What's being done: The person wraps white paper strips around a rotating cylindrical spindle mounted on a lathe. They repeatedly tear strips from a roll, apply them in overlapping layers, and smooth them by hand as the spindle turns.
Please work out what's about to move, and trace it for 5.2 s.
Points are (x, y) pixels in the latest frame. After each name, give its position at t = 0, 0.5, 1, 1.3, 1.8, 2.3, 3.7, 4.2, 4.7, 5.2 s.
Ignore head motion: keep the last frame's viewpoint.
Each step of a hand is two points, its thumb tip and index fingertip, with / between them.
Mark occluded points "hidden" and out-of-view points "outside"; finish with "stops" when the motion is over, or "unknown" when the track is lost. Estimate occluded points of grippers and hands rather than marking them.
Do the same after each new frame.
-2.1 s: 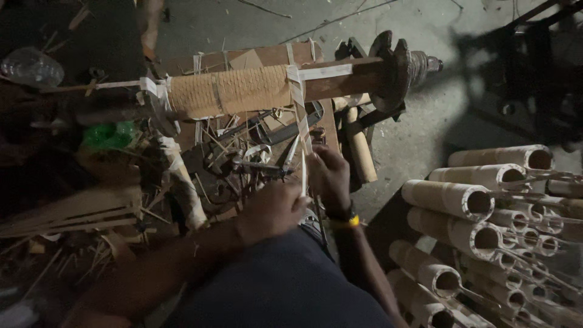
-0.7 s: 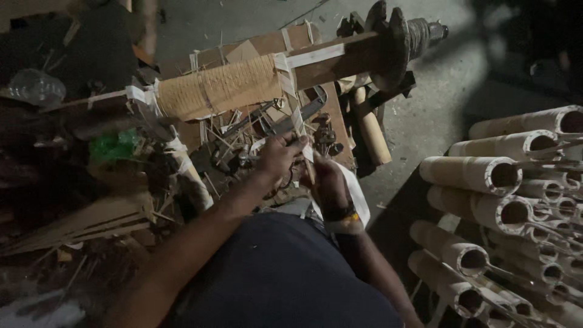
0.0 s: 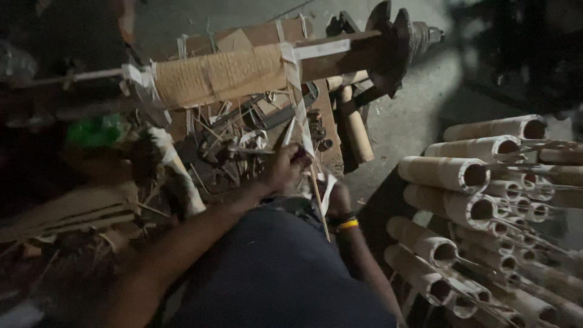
white paper tape strip: (319, 178) (309, 167) (304, 165) (306, 173) (320, 179) (334, 179) (311, 175) (317, 194) (308, 195) (305, 202)
long paper-covered wire: (313, 178) (316, 176) (316, 168) (315, 171) (316, 177) (312, 170) (315, 191) (316, 195) stops
left hand: (309, 160)/(306, 161) (312, 165)/(301, 171) (306, 175)/(295, 184) (308, 198)/(300, 202) (338, 210)/(336, 199) (365, 220)/(351, 221) (313, 162)/(314, 165) (307, 187)/(303, 193) (310, 205)/(302, 213) (333, 227)/(323, 228)
right hand: (325, 174)/(309, 175) (340, 167)/(330, 163) (318, 162)/(313, 160) (318, 168)/(312, 161) (317, 175)/(318, 163) (325, 181)/(327, 192) (314, 180)/(313, 196) (315, 214)/(301, 207) (319, 215)/(328, 184) (319, 202)/(320, 189)

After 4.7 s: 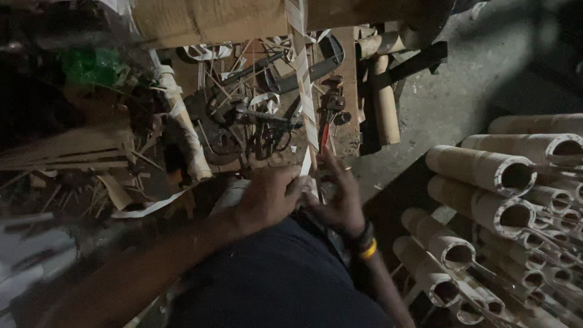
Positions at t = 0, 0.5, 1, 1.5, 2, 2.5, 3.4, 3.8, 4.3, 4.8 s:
white paper tape strip: (306, 166) (300, 172) (335, 187) (335, 189) (332, 194) (318, 180) (321, 160) (311, 154) (291, 164) (300, 158)
long paper-covered wire: (315, 166) (318, 170) (317, 161) (316, 164) (314, 178) (314, 178) (329, 171) (324, 148) (318, 150) (312, 146)
left hand: (307, 177)/(296, 185) (326, 205)/(315, 204) (350, 254)/(340, 237) (344, 263)/(327, 238) (297, 163)/(300, 157) (301, 165)/(305, 162) (317, 152)/(314, 148) (299, 157)/(299, 153) (266, 153)/(265, 146) outside
right hand: (316, 190)/(332, 157) (318, 175)/(322, 160) (314, 169)/(319, 165) (308, 178)/(319, 165) (320, 167)/(307, 179) (299, 166)/(289, 177) (328, 139)/(322, 145) (327, 132)/(319, 136) (314, 133)/(310, 146) (312, 134)/(308, 147)

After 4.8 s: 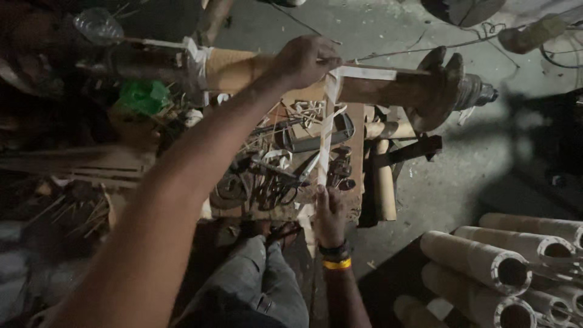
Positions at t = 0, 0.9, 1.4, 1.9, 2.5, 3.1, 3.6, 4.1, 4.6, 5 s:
white paper tape strip: (308, 210) (305, 204) (307, 199) (311, 194) (306, 186) (305, 182) (307, 170) (311, 167) (312, 157) (311, 150)
long paper-covered wire: (321, 200) (318, 195) (319, 191) (322, 185) (319, 183) (317, 183) (318, 185) (321, 189) (321, 196) (322, 197)
left hand: (338, 61)/(328, 55) (338, 55)/(321, 60) (330, 71)/(319, 63) (327, 72)/(321, 60) (329, 70)/(324, 57) (336, 63)/(326, 55) (336, 63)/(336, 54) (336, 68)/(329, 58) (333, 53)/(326, 55) (337, 64)/(322, 56)
right hand: (322, 189)/(317, 200) (320, 179)/(312, 193) (322, 175)/(314, 188) (324, 167)/(317, 179) (322, 157)/(318, 172) (323, 150)/(316, 166) (324, 140)/(320, 158) (328, 134)/(322, 147) (327, 121)/(321, 139) (330, 112)/(322, 126)

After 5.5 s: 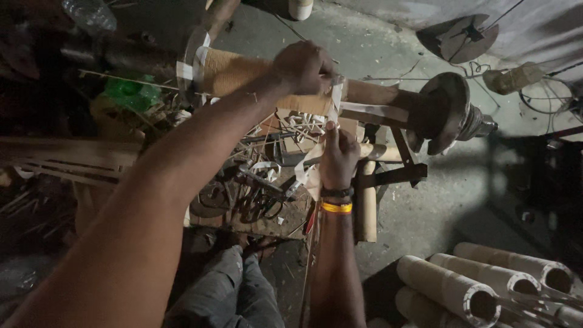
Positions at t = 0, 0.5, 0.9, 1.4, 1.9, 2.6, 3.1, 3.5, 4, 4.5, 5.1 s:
white paper tape strip: (308, 162) (310, 158) (311, 138) (313, 135) (317, 132) (321, 134) (321, 134) (321, 132) (322, 129) (344, 157) (336, 133)
long paper-covered wire: (316, 214) (316, 216) (318, 213) (315, 208) (313, 211) (310, 212) (312, 209) (313, 212) (316, 212) (314, 199) (314, 199)
left hand: (339, 81)/(326, 79) (333, 85)/(330, 79) (333, 78)/(325, 74) (341, 81)/(330, 73) (342, 81)/(330, 72) (344, 79)/(336, 72) (346, 79)/(333, 74) (346, 77)/(332, 72) (327, 136)/(316, 119) (342, 157)/(344, 161) (328, 157)/(338, 156)
right hand: (332, 125)/(324, 142) (332, 114)/(325, 133) (337, 102)/(331, 119) (341, 97)/(337, 112) (340, 94)/(338, 113) (345, 97)/(344, 115) (347, 95)/(354, 113) (347, 91)/(355, 109) (354, 92)/(364, 109) (378, 99)/(367, 112) (349, 125)/(352, 131)

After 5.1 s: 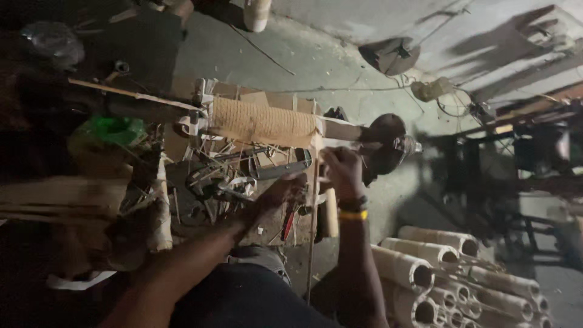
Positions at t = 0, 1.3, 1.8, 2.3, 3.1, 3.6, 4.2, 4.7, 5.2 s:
white paper tape strip: (312, 157) (247, 184) (300, 153) (308, 157) (294, 157) (289, 144) (267, 161) (280, 153) (280, 153)
left hand: (305, 176)/(312, 174) (283, 159)/(279, 158) (281, 163)/(275, 165) (288, 162)/(282, 170) (274, 163)/(270, 169) (269, 152)/(260, 162) (175, 184)/(172, 178) (105, 206)/(113, 192) (107, 187)/(108, 180)
right hand: (323, 151)/(325, 156) (197, 283)/(187, 270) (327, 135)/(333, 139) (325, 138)/(332, 147) (340, 158)/(338, 156) (318, 150)/(323, 143) (289, 178)/(296, 170) (242, 213)/(243, 204) (240, 222)/(241, 216)

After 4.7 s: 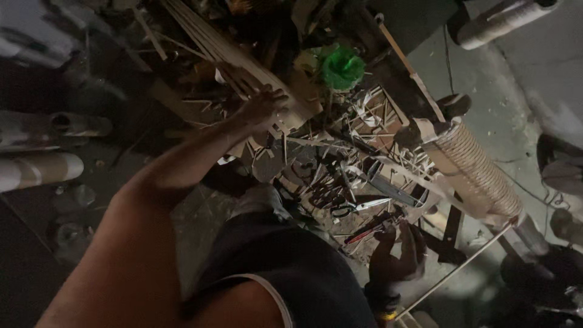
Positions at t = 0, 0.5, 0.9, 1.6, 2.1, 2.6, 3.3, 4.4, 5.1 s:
thin brown cardboard strip: hidden hidden (263, 80) (275, 98) (433, 237) (457, 241) (437, 205) (517, 154) (472, 253)
left hand: (276, 116)/(288, 111) (290, 106)/(296, 101) (292, 105)/(290, 99) (345, 134)/(355, 124) (423, 250)/(447, 242) (419, 226)/(431, 231) (413, 206)/(416, 210) (415, 173)/(408, 185) (417, 155)/(409, 164)
right hand: (394, 227)/(403, 222) (383, 232)/(390, 229) (379, 234)/(389, 231) (381, 230)/(395, 223) (443, 253)/(469, 248) (466, 250)/(488, 245) (438, 208)/(469, 191) (442, 215)/(456, 201) (431, 238)/(437, 230)

